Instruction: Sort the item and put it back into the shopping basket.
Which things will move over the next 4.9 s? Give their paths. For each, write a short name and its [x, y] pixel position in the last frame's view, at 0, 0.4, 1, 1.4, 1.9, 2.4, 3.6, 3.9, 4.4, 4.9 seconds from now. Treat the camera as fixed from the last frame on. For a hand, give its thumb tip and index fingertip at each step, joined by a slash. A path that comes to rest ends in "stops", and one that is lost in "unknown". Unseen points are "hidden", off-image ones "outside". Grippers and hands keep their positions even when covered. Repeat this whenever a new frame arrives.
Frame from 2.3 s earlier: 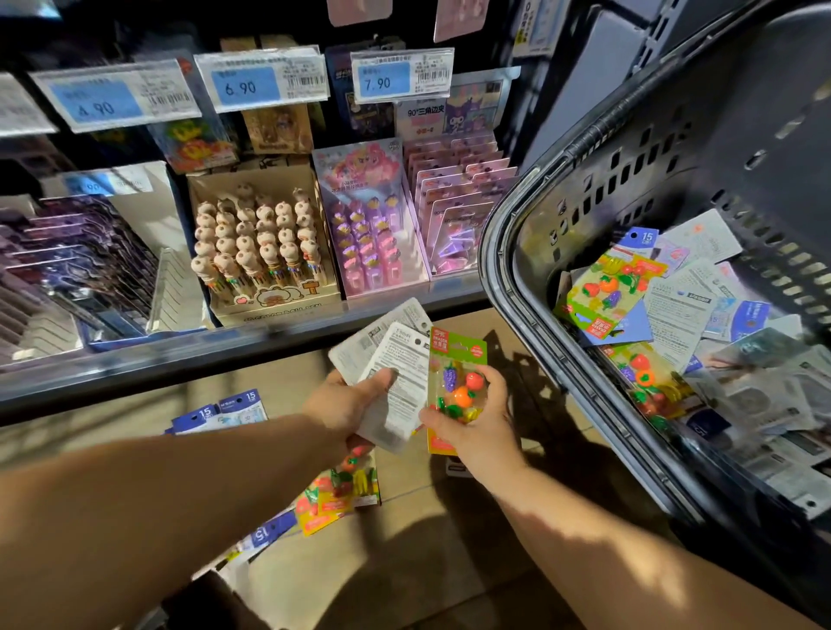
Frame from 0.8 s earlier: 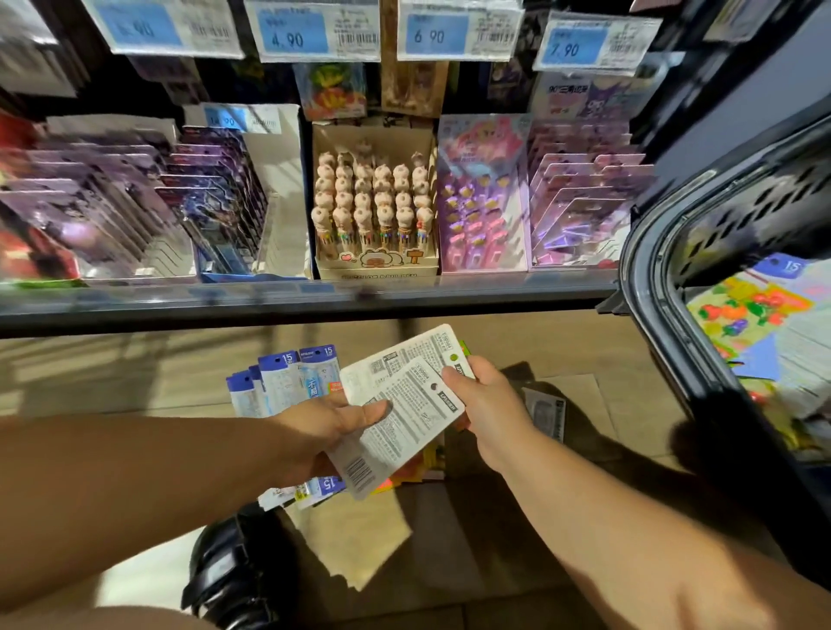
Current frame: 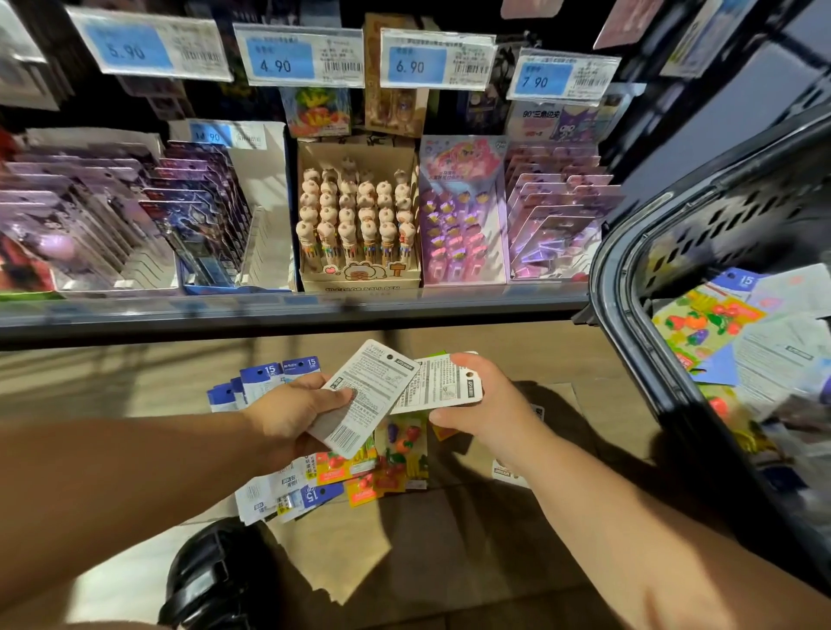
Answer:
white correction tape pack: [436, 383] [428, 395] [525, 426] [522, 434] [537, 464] stops
white correction tape pack: [364, 397] [366, 394] [405, 391] [414, 403] [501, 375] [532, 434] [510, 477] stops
black shopping basket: [734, 338] [734, 338] [734, 338] [734, 338] [734, 338] [734, 338] outside outside outside outside
left hand: [354, 398]/[361, 393] [356, 395]/[363, 388] [403, 403]/[406, 388] [403, 370]/[410, 416] [481, 354]/[500, 385] [514, 443]/[495, 436] [658, 295]/[600, 287] [667, 312]/[595, 261] [659, 319]/[596, 266] [660, 320]/[597, 264]
right hand: [431, 418]/[446, 357] [446, 382]/[455, 380] [545, 440]/[535, 458] [492, 452]/[485, 463] [492, 365]/[485, 372] [543, 427]/[532, 429] [757, 262]/[732, 258] [819, 329]/[800, 348] [795, 390]/[827, 379] [766, 438]/[783, 447]

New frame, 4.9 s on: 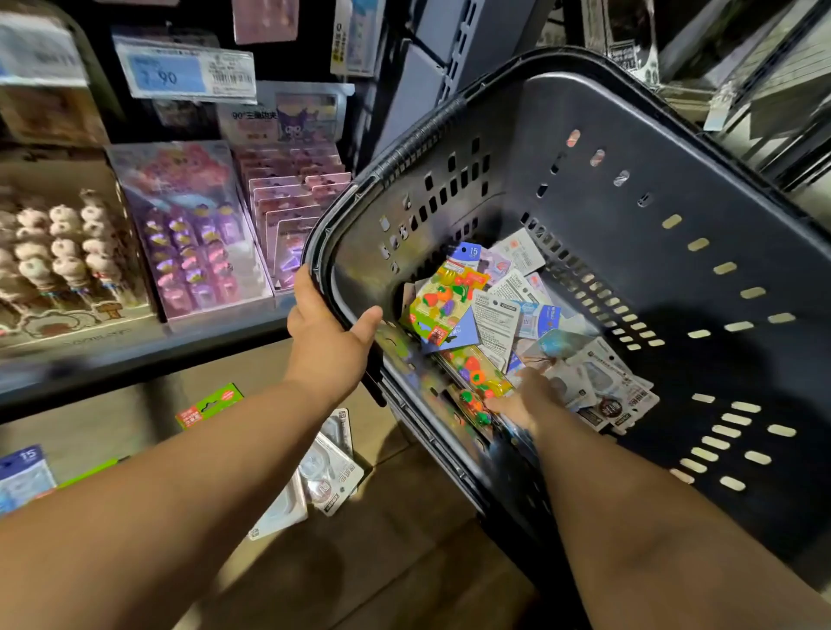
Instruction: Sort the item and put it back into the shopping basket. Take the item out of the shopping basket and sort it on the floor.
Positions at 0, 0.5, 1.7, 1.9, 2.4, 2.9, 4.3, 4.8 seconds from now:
black shopping basket: [565, 312] [557, 316] [575, 334] [582, 334] [644, 344] [274, 359] stops
fruit eraser pack: [479, 377] [478, 376] [503, 309] [523, 270] [543, 174] [350, 166] outside outside
white correction tape pack: hidden hidden [531, 394] [534, 371] [539, 355] [357, 428] outside [284, 504]
blue and white ruler pack: hidden hidden [549, 364] [550, 332] [577, 283] [435, 300] [13, 422] [17, 506]
white correction tape pack: hidden hidden hidden hidden [482, 266] [311, 299] outside outside
white correction tape pack: hidden hidden [451, 308] [455, 260] [421, 127] [170, 46] outside outside
left hand: [371, 307]/[309, 264] [380, 307]/[318, 263] [373, 309]/[308, 262] [377, 309]/[305, 263] [463, 209]/[400, 210] [363, 153]/[397, 171] outside outside
right hand: [509, 380]/[525, 381] [488, 395]/[506, 376] [511, 338]/[531, 326] [535, 300]/[544, 290] [564, 238]/[545, 229] [385, 230]/[382, 226] [44, 459]/[32, 441] [288, 483]/[292, 487]

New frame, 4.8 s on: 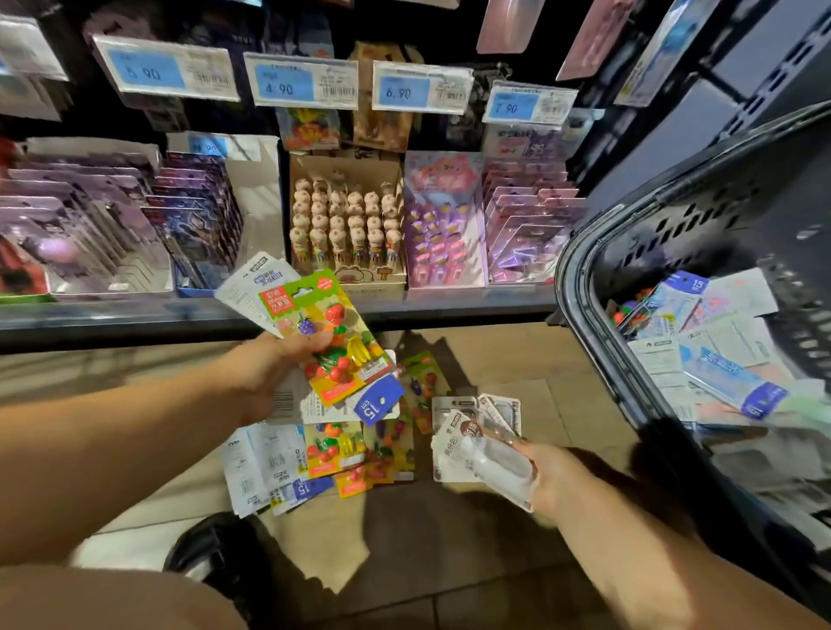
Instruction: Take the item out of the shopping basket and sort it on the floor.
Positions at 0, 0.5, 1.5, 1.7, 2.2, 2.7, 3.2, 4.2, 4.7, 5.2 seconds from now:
fruit eraser pack: [327, 335] [384, 373] [366, 375] [366, 376] [402, 362] [387, 421] hidden hidden hidden hidden
white correction tape pack: [490, 460] [505, 426] [477, 510] stops
blue and white ruler pack: [369, 391] [424, 428] [377, 447] [371, 449] [308, 388] [236, 454] [266, 416] [214, 401] [201, 390] [181, 377]
white correction tape pack: [316, 405] [327, 438] [341, 445] [337, 442] [302, 437] [223, 507] [278, 469] [278, 449] [269, 444] [290, 440]
white correction tape pack: [244, 291] [294, 323] [300, 321] [296, 318] [267, 323] [198, 393] [229, 360] [213, 362] [219, 354] [219, 350]
left hand: [343, 345]/[345, 335] [369, 393]/[373, 383] [341, 336]/[370, 365] [338, 334]/[364, 362] [329, 359]/[332, 365] [258, 428]/[265, 439] [295, 393]/[306, 399] [259, 372]/[267, 388] [264, 363]/[275, 376] [260, 360]/[272, 369]
right hand: [491, 445]/[488, 450] [530, 444]/[523, 434] [384, 391]/[393, 372] [386, 391]/[394, 371] [415, 374]/[424, 368] [412, 424]/[410, 413] [314, 444]/[333, 413] [330, 393]/[329, 385] [282, 442]/[308, 369] [297, 399]/[301, 357]

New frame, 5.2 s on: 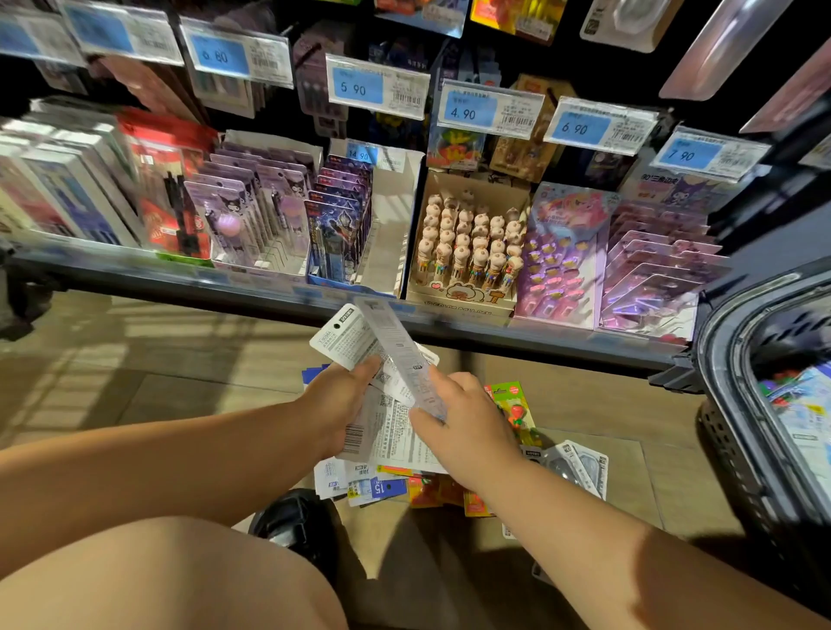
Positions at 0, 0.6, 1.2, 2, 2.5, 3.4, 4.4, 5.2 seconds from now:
blue and white ruler pack: [405, 366] [435, 419] [389, 444] stops
white correction tape pack: [391, 438] [323, 371] [371, 390] [417, 382] [420, 374] [476, 356] [483, 360] [569, 483]
white correction tape pack: [345, 338] [264, 318] [325, 327] [365, 324] [374, 323] [396, 330] [413, 346] [540, 465]
left hand: [379, 356]/[385, 366] [278, 322]/[277, 331] [336, 333]/[338, 338] [374, 328]/[381, 332] [379, 333]/[392, 340] [390, 331]/[393, 321] [396, 305]/[422, 330] [543, 482]/[525, 398]
right hand: [414, 401]/[420, 362] [455, 421]/[452, 431] [438, 395]/[428, 412] [429, 423]/[442, 358] [445, 385]/[449, 370] [512, 355]/[496, 360] [512, 367]/[509, 345] [594, 519]/[594, 502]

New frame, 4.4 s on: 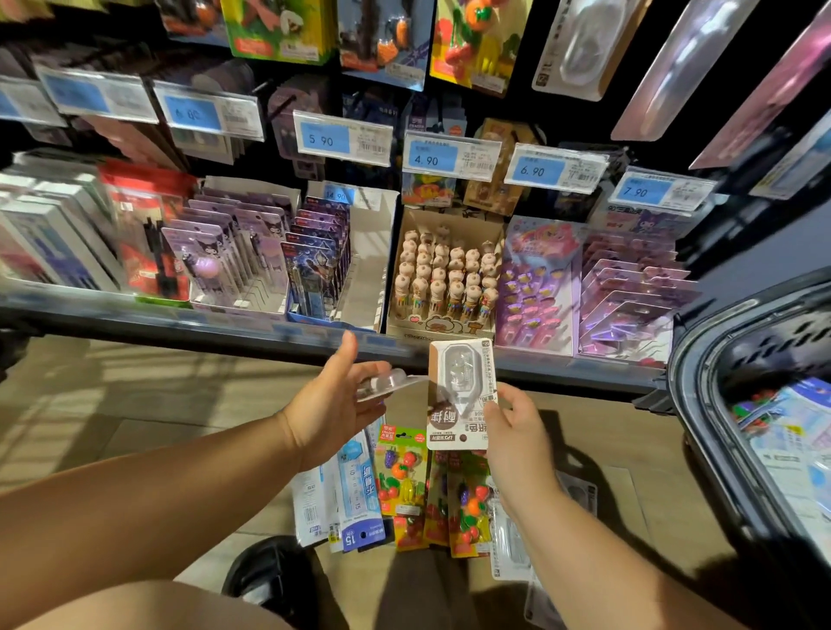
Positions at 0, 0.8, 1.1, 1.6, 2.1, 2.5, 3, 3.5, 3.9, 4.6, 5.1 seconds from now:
black shopping basket: [766, 442] [766, 442] [766, 442] [766, 442] [766, 442] outside outside outside outside outside outside
white correction tape pack: [462, 394] [559, 516] [569, 525] [563, 539] [567, 546] stops
white correction tape pack: [387, 384] [520, 500] [536, 523] [521, 537] [524, 549] stops
bunch of blue ruler packs: hidden hidden hidden hidden hidden hidden hidden [798, 484] [792, 483] [756, 472] [746, 469]
left hand: [366, 345]/[397, 367] [528, 519]/[507, 430] [548, 558]/[515, 455] [547, 489]/[539, 471] [638, 381]/[634, 392] [749, 432]/[680, 382] [747, 432]/[692, 367] [781, 440]/[688, 363] [780, 441]/[702, 367] [774, 440]/[704, 367] [771, 439]/[698, 367]
right hand: [488, 401]/[485, 379] [583, 556]/[582, 537] [604, 557]/[599, 534] [595, 509]/[581, 489] [720, 391]/[701, 379] outside [824, 540]/outside [771, 535]/[799, 520] [768, 529]/[789, 510] [805, 558]/[800, 515] [790, 557]/[796, 524]

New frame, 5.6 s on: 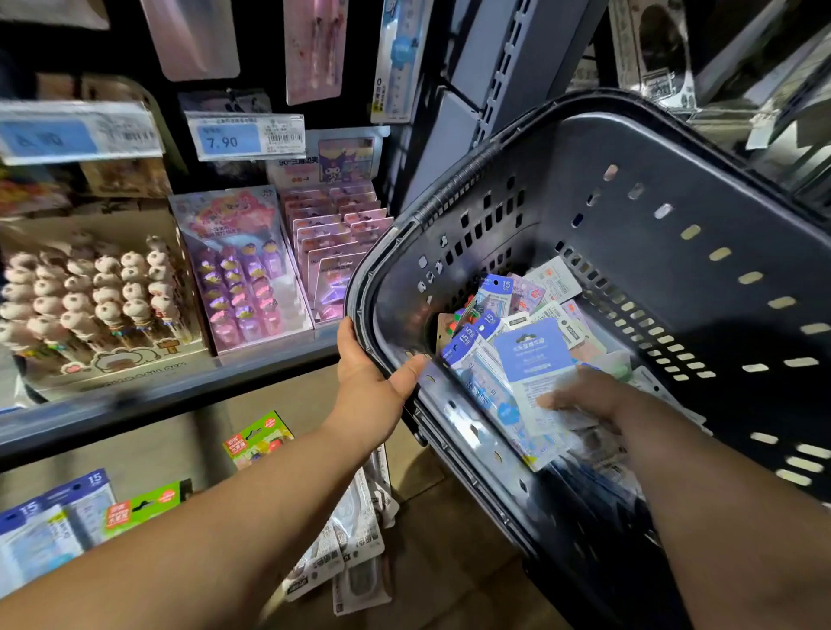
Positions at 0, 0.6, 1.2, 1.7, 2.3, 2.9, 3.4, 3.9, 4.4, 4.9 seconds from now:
black shopping basket: [591, 351] [653, 360] [363, 393] stops
fruit eraser pack with blue back: [541, 377] [554, 307] [244, 237] [51, 427] [76, 465] [54, 522] [246, 517] [165, 564] [79, 629] hidden
bunch of blue ruler packs: [493, 394] [471, 317] [155, 256] outside outside outside outside outside [2, 595] [36, 556]
left hand: [429, 355]/[364, 315] [437, 311]/[374, 274] [176, 201]/[243, 223] outside outside outside/[3, 474] outside outside [11, 551]/[31, 543] outside/[39, 516]
right hand: [539, 403]/[546, 398] [523, 353]/[512, 318] [235, 285]/[227, 242] [72, 451]/[37, 426] [95, 397]/[74, 433] outside/[103, 436] [223, 544]/[258, 477] [189, 562]/[225, 518] [25, 567]/[59, 554] [21, 593]/[64, 540]

